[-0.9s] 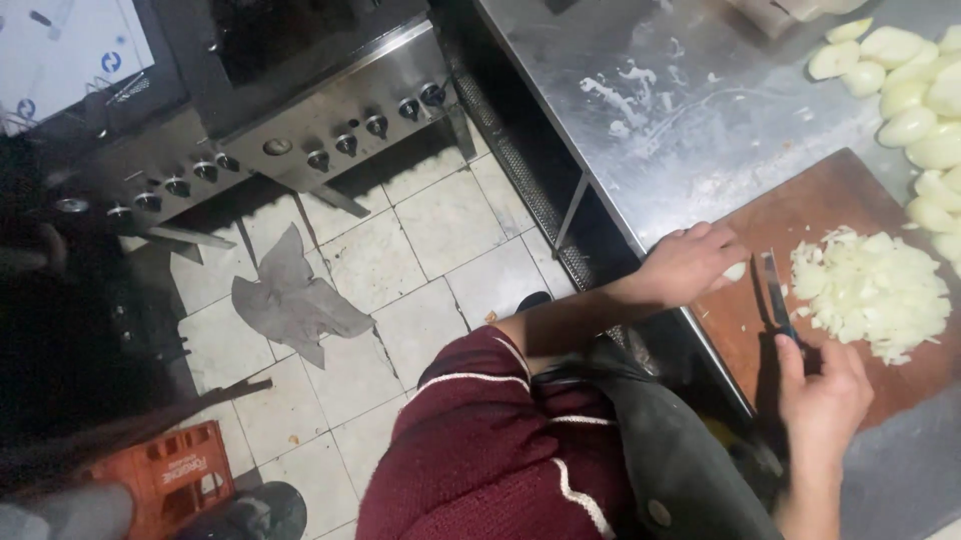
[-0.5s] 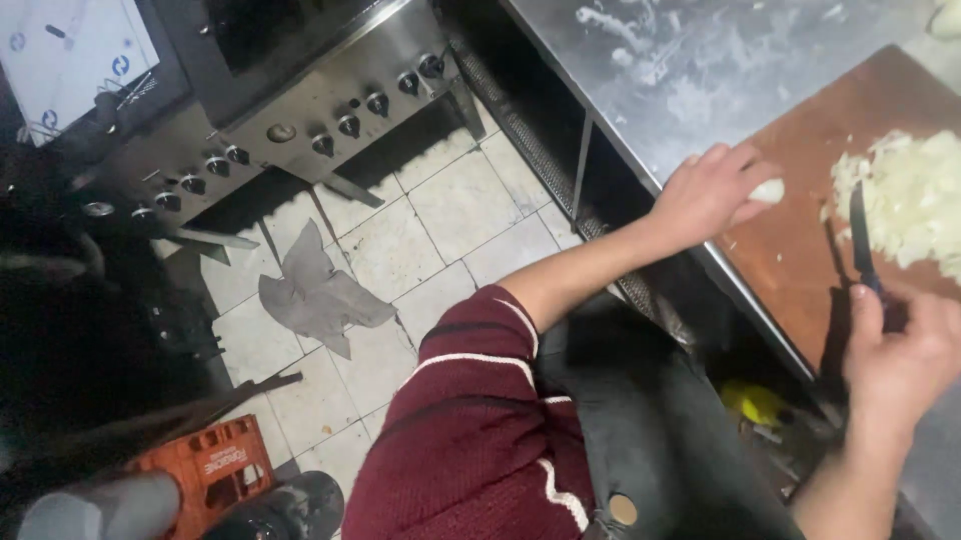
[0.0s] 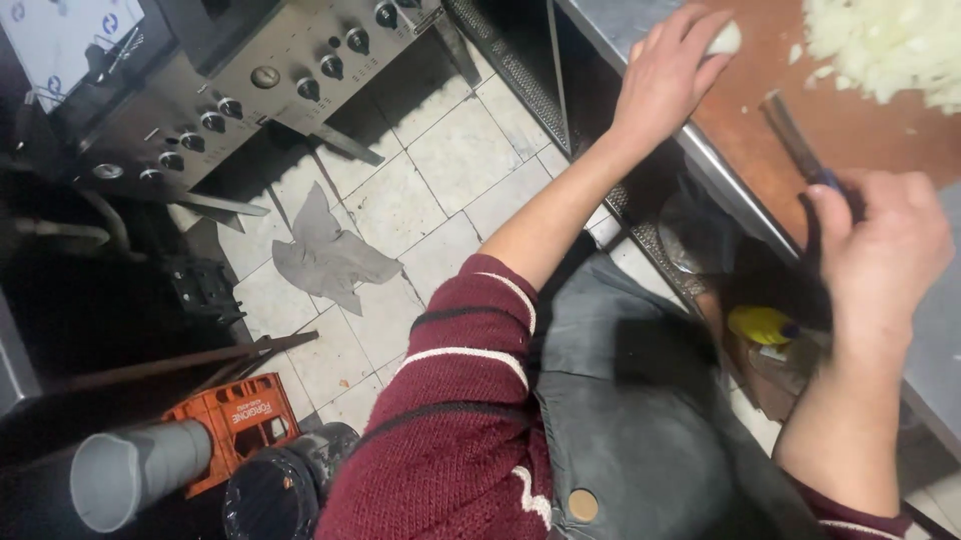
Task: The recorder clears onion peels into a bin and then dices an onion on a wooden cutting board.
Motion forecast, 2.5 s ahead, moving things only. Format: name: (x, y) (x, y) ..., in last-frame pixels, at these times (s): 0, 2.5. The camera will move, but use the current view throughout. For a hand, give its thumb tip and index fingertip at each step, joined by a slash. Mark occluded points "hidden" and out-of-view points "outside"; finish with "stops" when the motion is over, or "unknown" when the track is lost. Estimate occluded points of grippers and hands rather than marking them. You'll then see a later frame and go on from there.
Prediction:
dark-handled kitchen knife: (811, 165) (892, 65)
left hand: (727, 63)/(728, 15) (609, 456)/(592, 440)
right hand: (824, 206)/(849, 197) outside

